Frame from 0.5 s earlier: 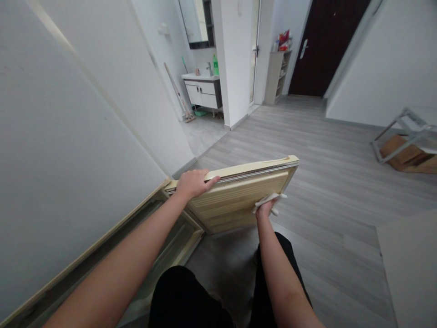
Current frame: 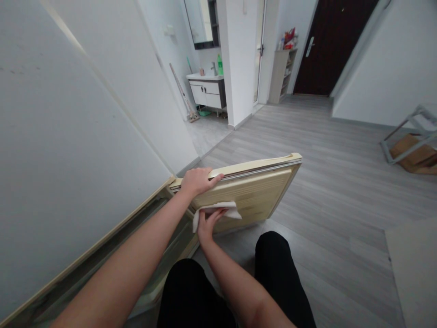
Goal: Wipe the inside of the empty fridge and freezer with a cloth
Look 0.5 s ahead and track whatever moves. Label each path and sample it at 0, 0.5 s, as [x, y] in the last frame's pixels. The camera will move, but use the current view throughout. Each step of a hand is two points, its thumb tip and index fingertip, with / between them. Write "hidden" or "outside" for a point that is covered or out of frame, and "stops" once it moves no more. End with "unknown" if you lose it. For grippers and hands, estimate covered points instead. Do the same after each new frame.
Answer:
white cloth: [218, 210] [279, 187]
right hand: [204, 209]/[225, 206] [257, 180]/[261, 177]

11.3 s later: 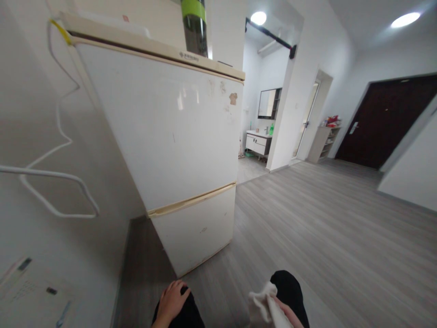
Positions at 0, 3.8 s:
left hand: [187, 290]/[186, 288] [170, 244]/[161, 242]

